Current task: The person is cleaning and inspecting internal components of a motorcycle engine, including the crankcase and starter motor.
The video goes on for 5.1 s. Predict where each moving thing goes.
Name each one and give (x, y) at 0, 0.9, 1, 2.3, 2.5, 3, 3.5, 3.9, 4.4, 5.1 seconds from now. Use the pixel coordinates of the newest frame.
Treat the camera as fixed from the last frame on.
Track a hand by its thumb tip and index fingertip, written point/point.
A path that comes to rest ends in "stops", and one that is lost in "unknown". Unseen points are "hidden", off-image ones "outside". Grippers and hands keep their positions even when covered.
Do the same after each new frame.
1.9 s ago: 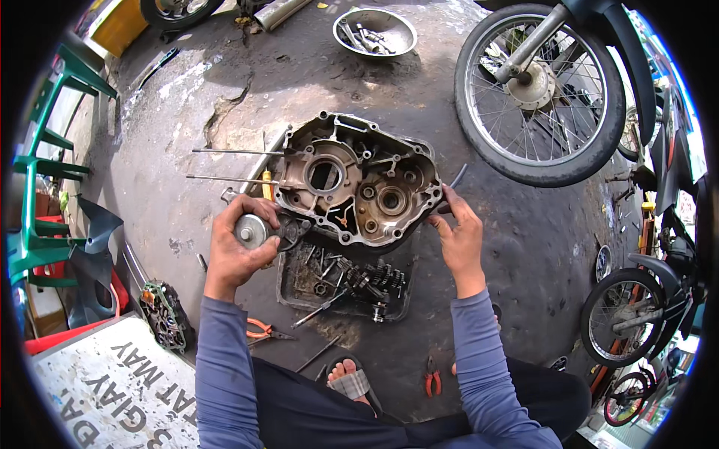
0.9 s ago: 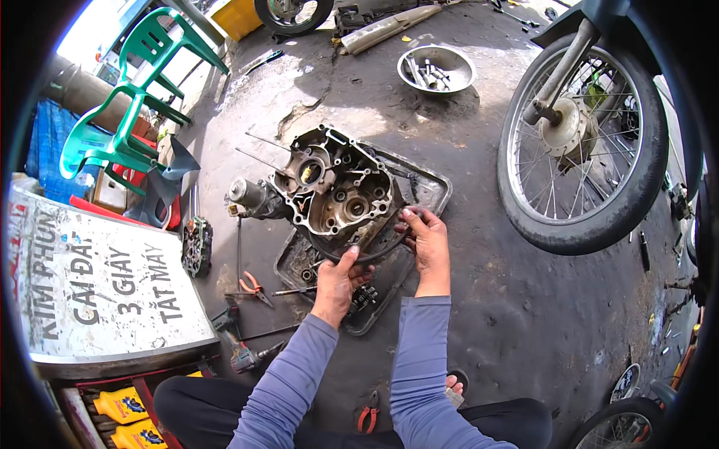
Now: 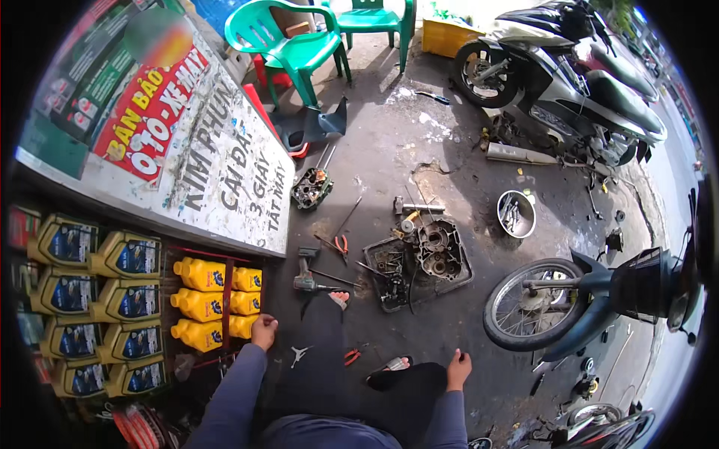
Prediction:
grey cloth rag: hidden hidden hidden outside outside outside outside (429, 431) (475, 306) (468, 357)
left hand: (287, 322)/(282, 319) outside outside outside outside outside outside (464, 441)/(481, 404) (446, 295)/(470, 302) (452, 347)/(448, 342)
right hand: (460, 349)/(460, 355) (290, 365)/(299, 360) (272, 373)/(279, 368) outside outside outside outside (441, 445)/(471, 420) (478, 395)/(490, 366) (472, 346)/(472, 348)

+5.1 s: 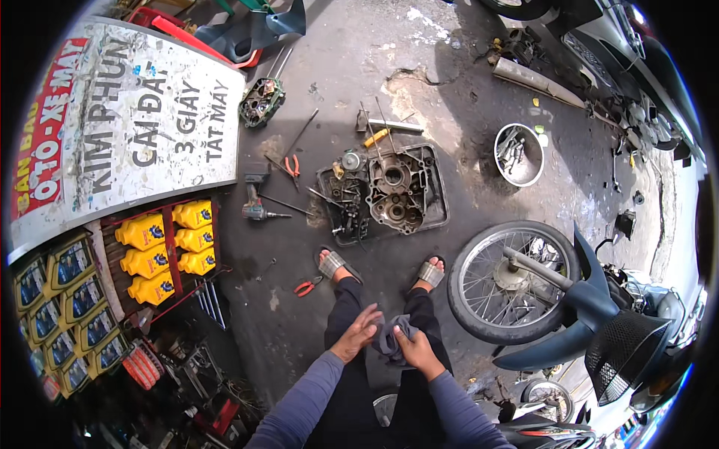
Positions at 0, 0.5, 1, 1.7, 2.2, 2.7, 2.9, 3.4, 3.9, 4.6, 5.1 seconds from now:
grey cloth rag: (392, 338) (405, 185) (375, 189) (391, 233) (384, 222) (414, 145) (428, 181) (435, 177) (388, 297) (412, 230) (406, 231)
left hand: (374, 324)/(376, 311) (352, 177)/(334, 155) (363, 166)/(356, 142) (362, 164)/(353, 141) (361, 164)/(352, 142) (357, 170)/(355, 147) (356, 166)/(352, 149) (355, 166)/(349, 152) (352, 164)/(345, 149) (356, 162)/(348, 148) (358, 162)/(349, 149)
right hand: (399, 326)/(401, 326) (405, 195)/(415, 176) (375, 211)/(373, 192) (381, 251)/(378, 242) (379, 241)/(375, 230) (426, 170)/(420, 144) (430, 210)/(431, 188) (442, 208)/(439, 176) (402, 294)/(403, 272) (403, 255)/(414, 234) (387, 252)/(405, 232)

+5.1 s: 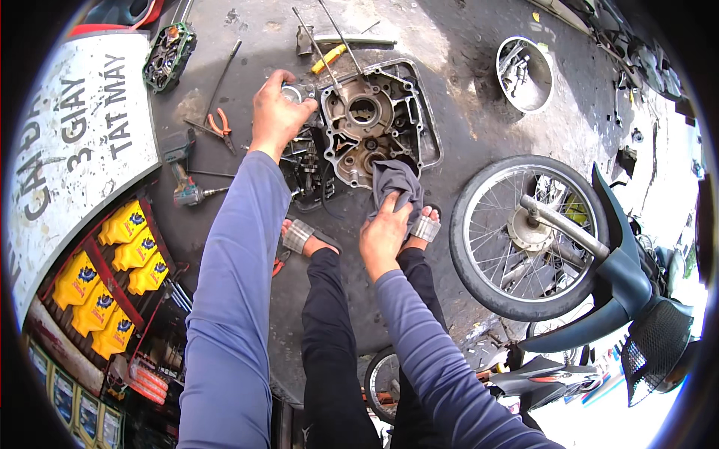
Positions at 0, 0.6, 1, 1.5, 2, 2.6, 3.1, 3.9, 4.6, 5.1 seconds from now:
grey cloth rag: (397, 185) (415, 264) (401, 321) (413, 266) (355, 179) (355, 185) (330, 176) (359, 146) (334, 157) (345, 164)
left hand: (311, 97)/(294, 79) (388, 304)/(412, 275) (372, 342)/(377, 328) (406, 292)/(406, 277) (303, 108)/(277, 86) (311, 100)/(287, 86) (304, 115)/(301, 75) (309, 110)/(307, 79) stops
right hand: (374, 219)/(396, 188) (409, 325)/(420, 314) (435, 357)/(447, 345) (415, 264)/(417, 242) (315, 177)/(345, 157) (342, 206)/(341, 195) (309, 159)/(322, 155) (350, 144)/(361, 131) (337, 137)/(331, 110) (331, 190)/(339, 176)

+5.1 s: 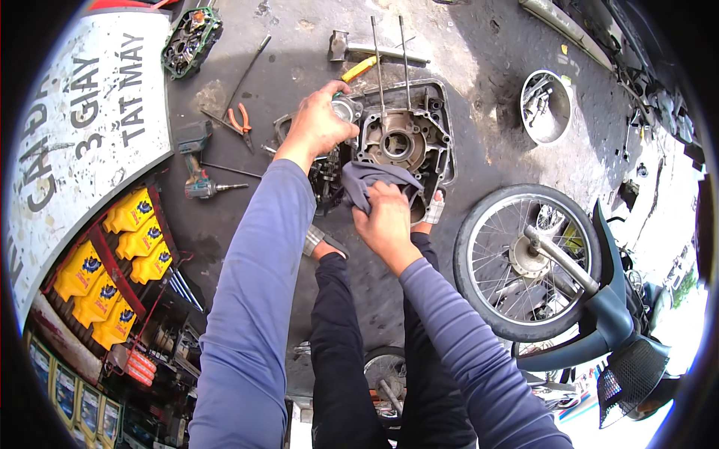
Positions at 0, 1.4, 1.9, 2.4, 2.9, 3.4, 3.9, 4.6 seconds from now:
grey cloth rag: (376, 183) (470, 84) (411, 95) (405, 59) (448, 23) (402, 79) (474, 74) (387, 46)
left hand: (352, 128)/(347, 93) (361, 134)/(357, 102) (359, 106)/(348, 78) (348, 111)/(347, 106) (348, 112)/(348, 106) (348, 108)/(348, 102) (355, 108)/(356, 100) (356, 110)/(357, 102)
right hand: (360, 207)/(369, 194) (485, 63)/(478, 59) (396, 70)/(396, 72) (383, 19)/(388, 26) outside (391, 65)/(390, 68) (497, 41)/(501, 40) (396, 52)/(389, 50)

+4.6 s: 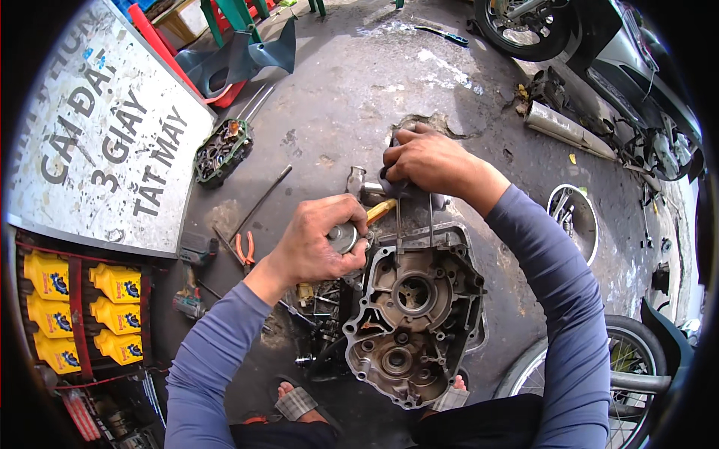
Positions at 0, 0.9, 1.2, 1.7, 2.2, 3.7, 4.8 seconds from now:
grey cloth rag: (395, 174) (481, 232) (443, 243) (545, 262) (432, 275) (428, 337) (422, 347)
left hand: (355, 240)/(355, 227) (355, 259)/(358, 210) (358, 256)/(356, 222) (360, 254)/(358, 224) (358, 253)/(354, 220) (352, 249)/(350, 220) (349, 251)/(345, 219)
right hand: (406, 179)/(398, 180) (495, 247)/(490, 234) (448, 291)/(461, 272) (575, 219)/(580, 225) (408, 324)/(402, 310) (428, 366)/(422, 344) (462, 357)/(463, 350)

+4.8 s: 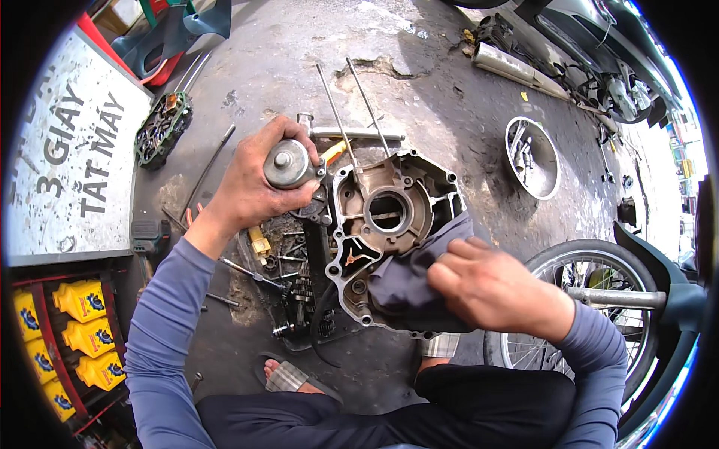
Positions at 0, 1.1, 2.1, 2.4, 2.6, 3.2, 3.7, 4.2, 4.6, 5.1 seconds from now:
grey cloth rag: (413, 281) (459, 226) (555, 225) (625, 207) (648, 246) (639, 252) (448, 280) (396, 263) (395, 266) (401, 350)
left hand: (314, 185)/(306, 148) (308, 189)/(299, 146) (316, 178)/(306, 142) (371, 181)/(373, 110) (579, 269)/(594, 205) (586, 318)/(595, 289) (412, 320)/(437, 284) (386, 335)/(386, 297) (386, 332)/(381, 302) (405, 376)/(428, 363)
right hand: (459, 284)/(460, 275) (483, 280)/(476, 260) (612, 221)/(606, 203) (650, 212)/(650, 199) (695, 182)/(678, 178) (692, 245)/(685, 218) (482, 300)/(470, 278) (466, 278)/(465, 270) (466, 288)/(465, 283) (501, 398)/(524, 372)

